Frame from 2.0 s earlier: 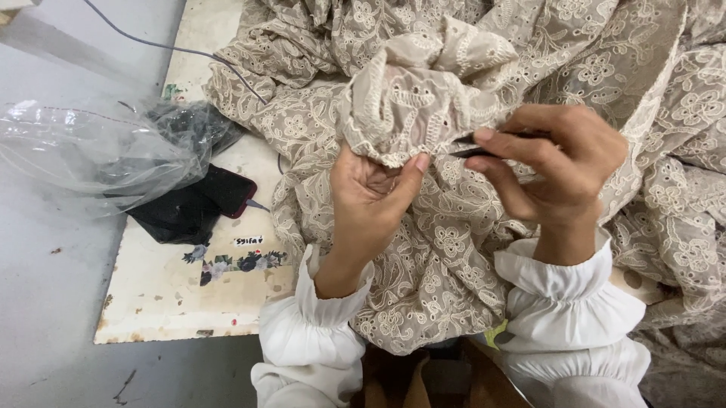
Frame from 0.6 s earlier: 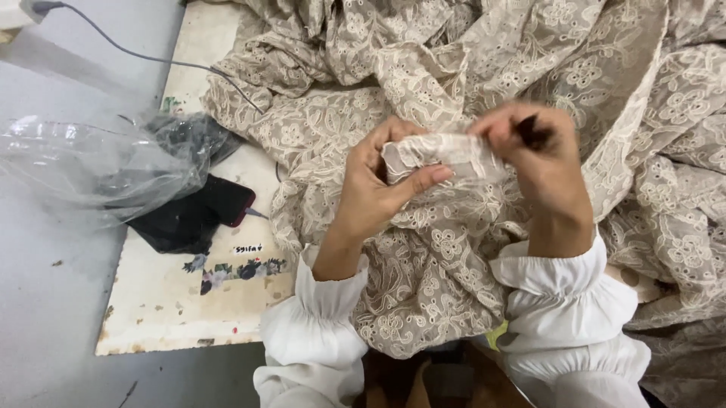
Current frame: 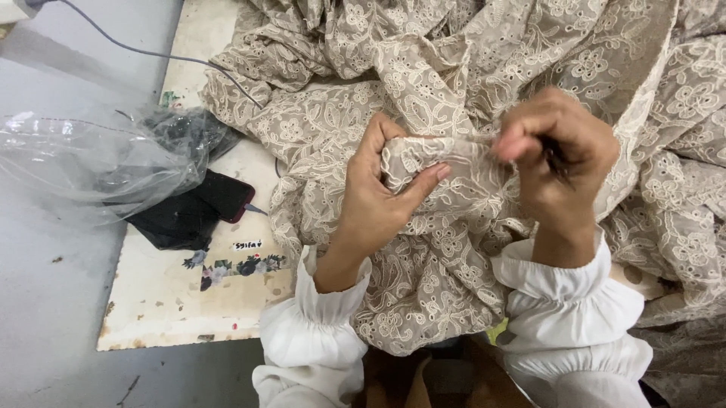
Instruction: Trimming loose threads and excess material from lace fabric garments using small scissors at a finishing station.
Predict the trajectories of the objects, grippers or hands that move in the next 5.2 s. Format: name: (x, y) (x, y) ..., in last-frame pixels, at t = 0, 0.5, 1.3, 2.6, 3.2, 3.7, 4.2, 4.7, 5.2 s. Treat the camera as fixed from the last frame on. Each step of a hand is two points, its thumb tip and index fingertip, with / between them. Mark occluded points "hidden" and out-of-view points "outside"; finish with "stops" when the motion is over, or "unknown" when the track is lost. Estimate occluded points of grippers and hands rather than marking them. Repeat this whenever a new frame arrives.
beige embroidered lace garment: (454, 142) (444, 132) (444, 136) (441, 138) (449, 143) (451, 205) (410, 211) (414, 189) (408, 194)
small black thread snips: (554, 155) (476, 145) (503, 165) (509, 139) (580, 117) (595, 202) (646, 194) (604, 235) (564, 274)
left hand: (445, 169)/(413, 147) (439, 158)/(403, 135) (441, 164)/(408, 140) (437, 165)/(404, 136) (349, 146)/(331, 102) (304, 237)/(297, 234) (321, 241)/(312, 225) (210, 163)/(152, 157) (461, 265)/(459, 274)
right hand: (510, 140)/(504, 163) (483, 147)/(496, 133) (486, 168)/(501, 139) (484, 160)/(485, 133) (528, 100)/(541, 97) (551, 157)/(572, 178) (601, 181)/(601, 187) (655, 124)/(671, 143) (536, 249)/(533, 265)

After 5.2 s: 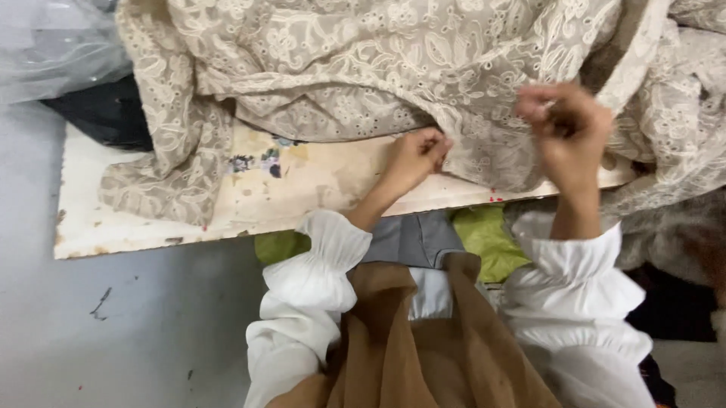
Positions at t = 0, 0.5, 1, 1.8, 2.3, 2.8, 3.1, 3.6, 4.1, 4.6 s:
beige embroidered lace garment: (397, 62) (415, 63) (427, 59) (411, 59) (421, 76) (404, 65) (409, 72) (404, 75) (406, 69) (407, 66)
small black thread snips: (561, 120) (500, 214) (523, 201) (549, 157) (451, 173) (469, 195) (481, 173) (432, 151) (417, 164) (482, 207)
left hand: (452, 141)/(448, 153) (461, 159)/(465, 153) (469, 156)/(452, 151) (327, 131)/(289, 121) (379, 186)/(388, 170) (338, 142)/(410, 137) (358, 161)/(375, 144) (376, 191)/(374, 147) (382, 206)/(394, 192) (386, 206)/(387, 208)
right hand: (533, 100)/(530, 116) (476, 176)/(467, 182) (482, 189)/(499, 161) (521, 130)/(523, 151) (417, 159)/(424, 137) (415, 180)/(418, 183) (442, 169)/(440, 173) (428, 160)/(438, 137) (418, 167)/(419, 157) (443, 181)/(434, 188)

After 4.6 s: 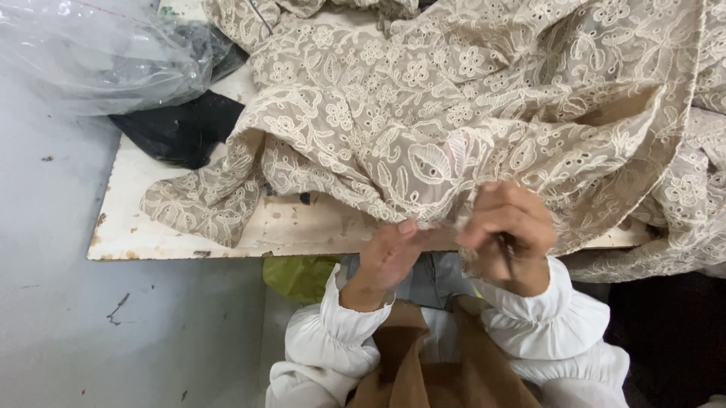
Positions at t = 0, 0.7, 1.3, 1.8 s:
small black thread snips: (506, 252) (450, 210) (445, 212) (476, 222)
left hand: (411, 242)/(414, 244) (412, 223)/(431, 190) (405, 220)/(437, 208) (405, 225)/(425, 194)
right hand: (470, 224)/(461, 230) (445, 216)/(453, 203) (441, 218)/(448, 206) (460, 222)/(469, 218)

